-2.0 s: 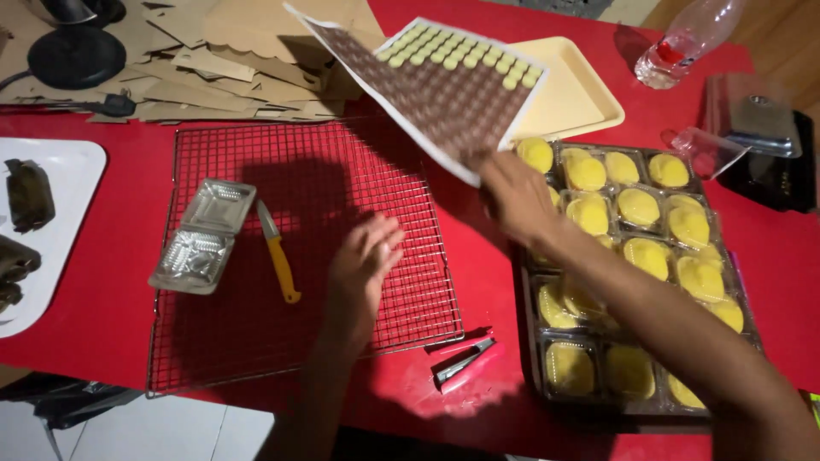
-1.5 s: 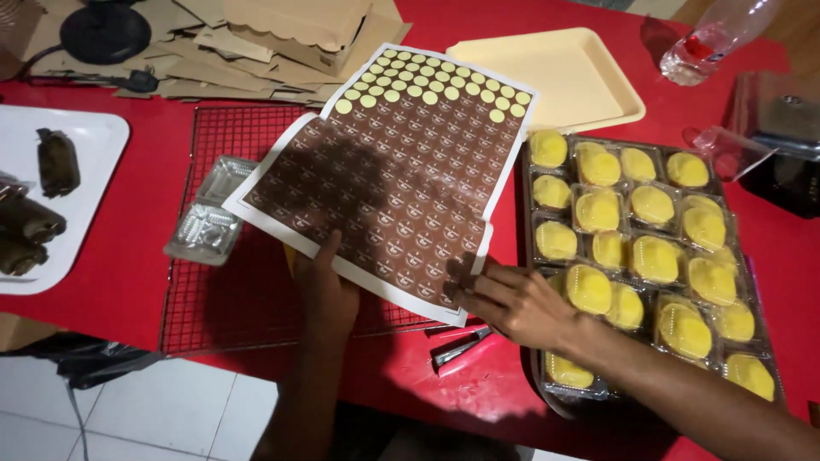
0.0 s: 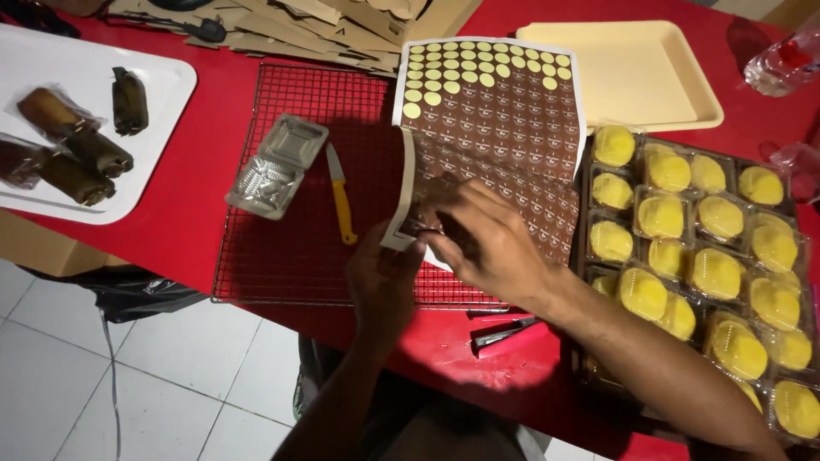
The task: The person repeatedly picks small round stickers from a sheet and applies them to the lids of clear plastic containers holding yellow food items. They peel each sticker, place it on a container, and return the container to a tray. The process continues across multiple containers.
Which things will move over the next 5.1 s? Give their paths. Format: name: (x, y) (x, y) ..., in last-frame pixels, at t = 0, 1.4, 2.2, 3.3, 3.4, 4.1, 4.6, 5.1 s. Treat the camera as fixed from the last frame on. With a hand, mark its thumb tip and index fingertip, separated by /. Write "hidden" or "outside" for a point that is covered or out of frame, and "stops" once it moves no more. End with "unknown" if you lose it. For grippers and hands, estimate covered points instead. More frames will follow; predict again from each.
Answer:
round brown sticker: (413, 228) (430, 235) (438, 238) (721, 338) (727, 340) (686, 344) (682, 329) (683, 320)
left hand: (423, 243)/(413, 228) (433, 242)/(410, 227) (425, 262)/(412, 257) (686, 323)/(671, 342) (691, 328)/(675, 344) (682, 334)/(679, 335) (635, 322)/(662, 255) (626, 314)/(669, 264)
right hand: (420, 234)/(424, 215) (449, 254)/(439, 231) (451, 242)/(435, 242) (743, 347)/(722, 370) (736, 360)/(721, 376) (686, 351)/(716, 342) (695, 334)/(717, 329) (691, 324)/(719, 320)

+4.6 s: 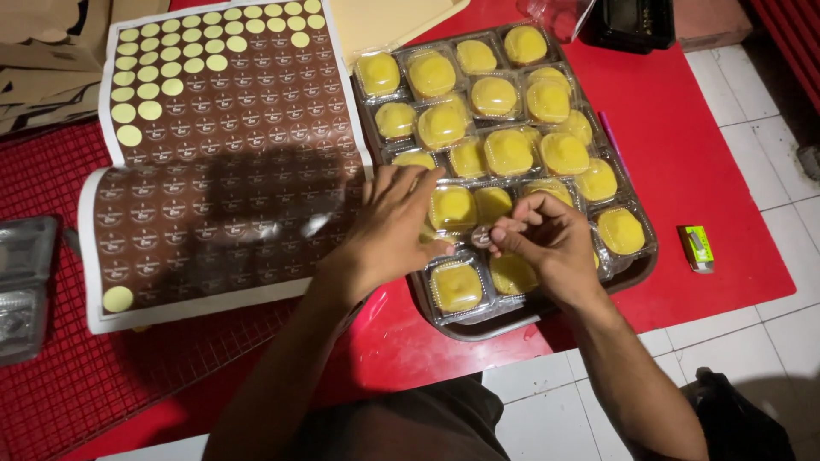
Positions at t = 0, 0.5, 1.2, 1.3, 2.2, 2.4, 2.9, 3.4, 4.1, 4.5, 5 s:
clear container with yellow cake: (451, 207) (448, 209) (430, 200) stops
round brown sticker: (482, 237) (482, 227) (492, 218) (491, 218) (444, 217) (441, 217) stops
left hand: (444, 251)/(437, 174) (435, 247)/(446, 180) (439, 244)/(414, 158) (434, 245)/(412, 154) (428, 235)/(424, 168) (432, 238)/(427, 169) (438, 240)/(429, 173) (439, 236)/(428, 174) (440, 232)/(431, 175) (438, 227)/(430, 174) (436, 226)/(430, 173)
right hand: (494, 236)/(509, 220) (490, 227)/(510, 210) (501, 216)/(522, 205) (506, 216)/(526, 206) (456, 216)/(483, 212) (450, 214)/(478, 214) stops

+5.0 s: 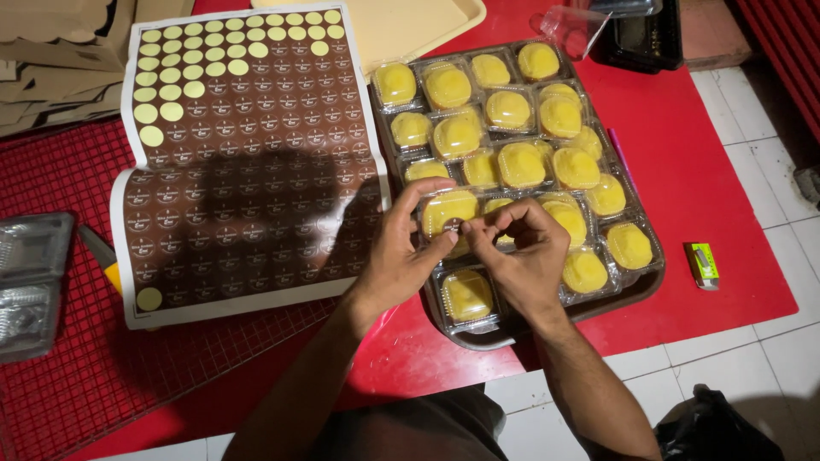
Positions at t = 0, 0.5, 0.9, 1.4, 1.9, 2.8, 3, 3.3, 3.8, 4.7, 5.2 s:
brown sticker sheet: (251, 160) (251, 160) (251, 160) (251, 160) (251, 160) (251, 160) (251, 160) (251, 160) (251, 160) (234, 162) (230, 169)
clear container with yellow cake: (450, 214) (453, 219) (456, 222) (453, 202) (459, 198) stops
round brown sticker: (454, 228) (455, 232) (455, 217) (455, 201) (461, 196) stops
round brown sticker: (179, 295) (179, 295) (179, 295) (179, 295) (179, 295) (179, 295) (179, 295) (179, 295) (179, 295) (179, 295) (280, 275)
left hand: (455, 236)/(451, 184) (452, 239)/(449, 187) (448, 229)/(453, 188) (444, 240)/(427, 181) (369, 269)/(355, 213) (329, 282)/(298, 229) (337, 289)/(308, 238) (311, 300)/(282, 248) (185, 318)/(111, 304) (220, 294)/(213, 283) (250, 286)/(245, 278)
right hand: (467, 222)/(493, 230) (468, 225)/(493, 197) (457, 231)/(488, 196) (475, 188)/(484, 180) (504, 204)/(510, 191) (496, 177)/(486, 144) (499, 173)/(448, 113) (497, 166)/(445, 115) (326, 265)/(296, 250) (212, 295)/(196, 283) (244, 303)/(211, 278)

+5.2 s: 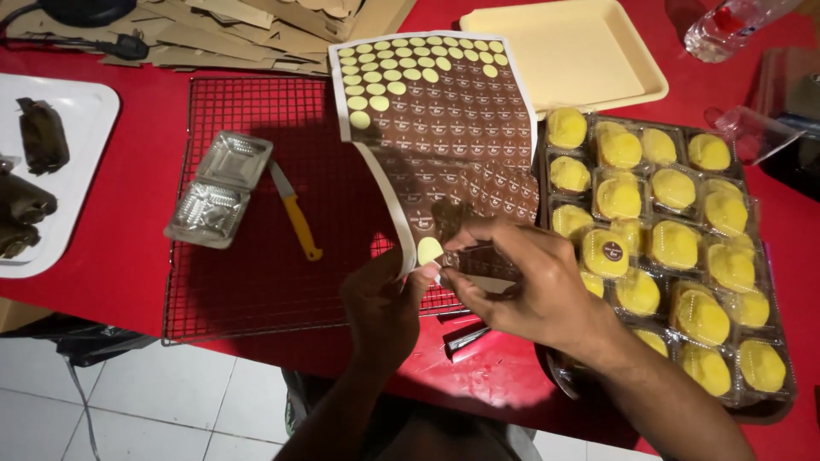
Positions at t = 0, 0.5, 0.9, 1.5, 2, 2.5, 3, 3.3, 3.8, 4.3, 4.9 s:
clear container with yellow cake: (700, 315) (700, 315) (700, 315) (700, 315) (700, 315) (700, 315) (700, 315) (705, 310) (722, 312) (617, 296) (576, 286)
round brown sticker: (448, 260) (460, 258) (465, 241) (472, 266) (517, 294) (586, 320) (713, 313) (724, 320) (723, 338) (619, 323) (605, 314)
left hand: (448, 261)/(437, 252) (450, 265)/(445, 257) (388, 263)/(363, 240) (414, 287)/(405, 313) (520, 296)/(514, 296) (603, 321)/(590, 319) (672, 319)/(674, 290) (686, 333)/(663, 303) (731, 326)/(707, 301) (642, 296)/(642, 247) (592, 271)/(594, 249)
right hand: (456, 274)/(452, 244) (472, 272)/(475, 254) (489, 249)/(499, 246) (491, 302)/(498, 303) (549, 303)/(569, 311) (624, 324)/(647, 307) (744, 317)/(785, 304) (754, 326)/(788, 314) (756, 342)/(786, 330) (658, 329)/(690, 313) (644, 318)/(659, 322)

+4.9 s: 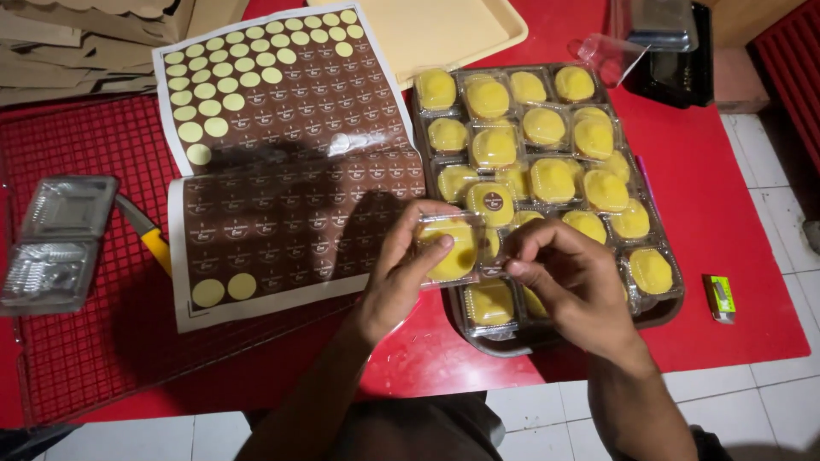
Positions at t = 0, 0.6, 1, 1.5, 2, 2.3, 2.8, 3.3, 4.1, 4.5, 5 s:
clear container with yellow cake: (448, 250) (450, 248) (450, 249) (451, 250) (452, 251) (451, 251) (450, 251) (451, 251) (451, 256) (453, 256) (474, 261)
round brown sticker: (493, 268) (465, 262) (463, 264) (461, 263) (459, 265) (464, 266) (459, 264) (459, 266) (460, 271) (453, 266) (477, 270)
left hand: (445, 234)/(454, 208) (442, 240)/(459, 213) (449, 242)/(462, 212) (459, 245)/(470, 209) (449, 246)/(460, 216) (458, 261)/(462, 218) (463, 271)/(461, 217) (460, 270)/(461, 217) (455, 287)/(458, 227) (437, 270)/(455, 215) (456, 250)/(476, 216)
right hand: (509, 266)/(521, 267) (482, 260)/(506, 260) (476, 261)/(503, 263) (473, 259)/(501, 263) (473, 261)/(499, 263) (473, 260)/(499, 262) (477, 261)/(503, 265) (472, 261)/(500, 267) (474, 250)/(504, 252) (474, 290)/(506, 235) (482, 309)/(520, 219)

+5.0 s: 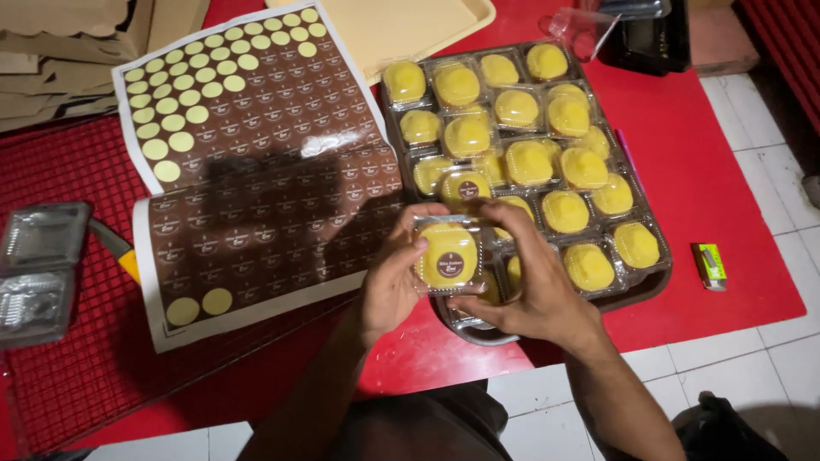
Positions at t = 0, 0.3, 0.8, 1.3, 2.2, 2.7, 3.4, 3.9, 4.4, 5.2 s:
clear container with yellow cake: (447, 255) (445, 248) (433, 236) (429, 236) (426, 239) (423, 241) (421, 244) (422, 245) (421, 249) (414, 250)
round brown sticker: (450, 264) (444, 257) (446, 252) (447, 253) (445, 255) (442, 255) (438, 260) (438, 263) (436, 265) (426, 268)
left hand: (425, 246)/(446, 209) (424, 237)/(452, 203) (432, 247)/(436, 205) (434, 252)/(436, 209) (432, 257)/(433, 214) (438, 269)/(424, 211) (434, 274)/(425, 215) (427, 275)/(418, 215) (433, 254)/(424, 215) (421, 248)/(418, 220)
right hand: (459, 302)/(484, 209) (481, 289)/(515, 198) (445, 264)/(462, 229) (438, 260)/(455, 228) (434, 264)/(449, 229) (438, 265)/(447, 238) (433, 267)/(443, 236) (450, 255)/(457, 232) (456, 262)/(451, 260) (435, 254)/(428, 261)

